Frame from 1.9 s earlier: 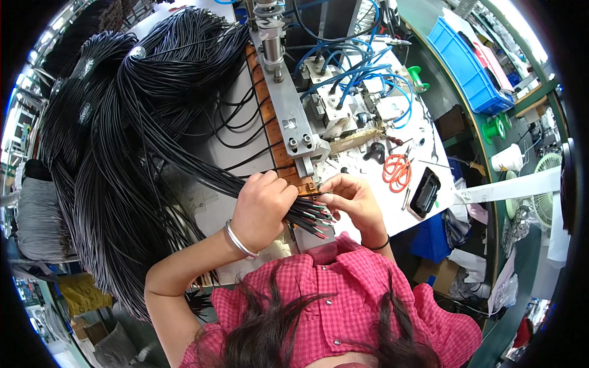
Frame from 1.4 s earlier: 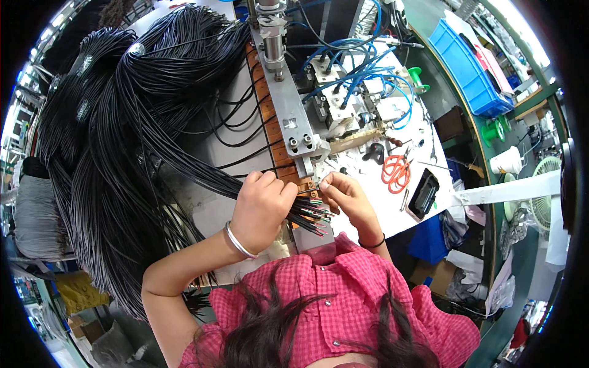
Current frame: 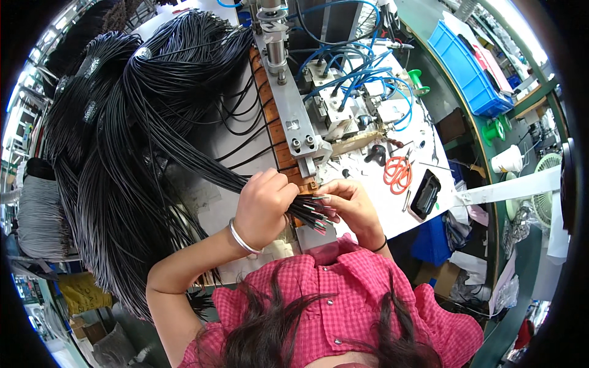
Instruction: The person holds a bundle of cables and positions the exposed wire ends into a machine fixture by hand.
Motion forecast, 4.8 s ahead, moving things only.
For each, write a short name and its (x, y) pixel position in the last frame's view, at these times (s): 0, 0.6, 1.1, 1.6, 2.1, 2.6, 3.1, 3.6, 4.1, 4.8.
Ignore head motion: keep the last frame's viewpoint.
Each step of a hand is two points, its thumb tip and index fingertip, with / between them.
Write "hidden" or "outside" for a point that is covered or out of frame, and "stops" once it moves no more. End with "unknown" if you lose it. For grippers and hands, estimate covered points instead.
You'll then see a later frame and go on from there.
right hand: (324, 196)/(319, 195) (324, 182)/(327, 190) (325, 188)/(327, 191) (323, 189)/(322, 187) (328, 187)/(327, 188) (324, 186)/(326, 192) (324, 191)/(323, 187) (325, 194)/(323, 193) (324, 186)/(327, 192) (324, 186)/(328, 193)

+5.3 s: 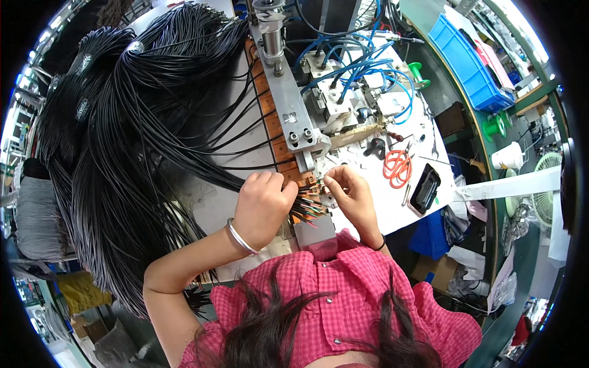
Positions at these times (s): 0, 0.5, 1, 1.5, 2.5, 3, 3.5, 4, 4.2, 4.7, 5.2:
right hand: (324, 180)/(326, 182) (323, 184)/(321, 182) (324, 182)/(325, 185) (322, 181)/(323, 183) (323, 187)/(322, 187) (321, 180)/(324, 185) (323, 183)/(320, 177) (327, 182)/(325, 179) (326, 193)/(322, 189) (324, 178)/(325, 183) (320, 184)/(320, 181)

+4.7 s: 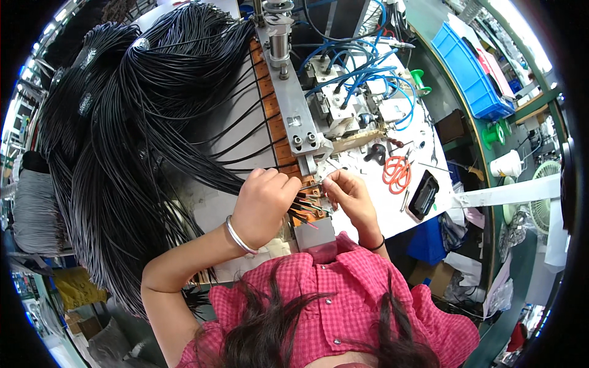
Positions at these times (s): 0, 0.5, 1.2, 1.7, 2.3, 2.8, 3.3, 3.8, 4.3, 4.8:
bundle of black cables: (200, 168) (199, 168) (199, 161) (201, 160) (201, 161) (200, 160) (202, 156) (202, 158) stops

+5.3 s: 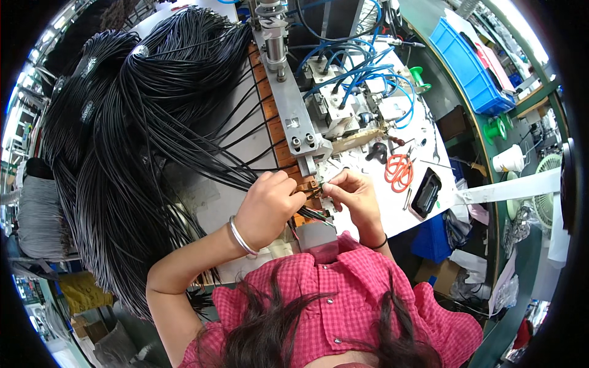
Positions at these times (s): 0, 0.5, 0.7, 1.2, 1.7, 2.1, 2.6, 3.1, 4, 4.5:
left hand: (292, 207)/(293, 202) (286, 206)/(292, 201) (285, 207)/(291, 202) (284, 204)/(294, 192) (287, 207)/(292, 199) (293, 208)/(299, 201) (280, 204)/(290, 199) (284, 201)/(293, 194) (291, 205)/(293, 203) (288, 205)/(294, 197)
right hand: (327, 187)/(328, 187) (325, 182)/(326, 189) (324, 186)/(327, 191) (325, 187)/(324, 183) (326, 197)/(326, 197) (329, 188)/(331, 190) (324, 183)/(324, 190) (316, 191)/(315, 187) (327, 187)/(329, 188) (326, 183)/(326, 188)

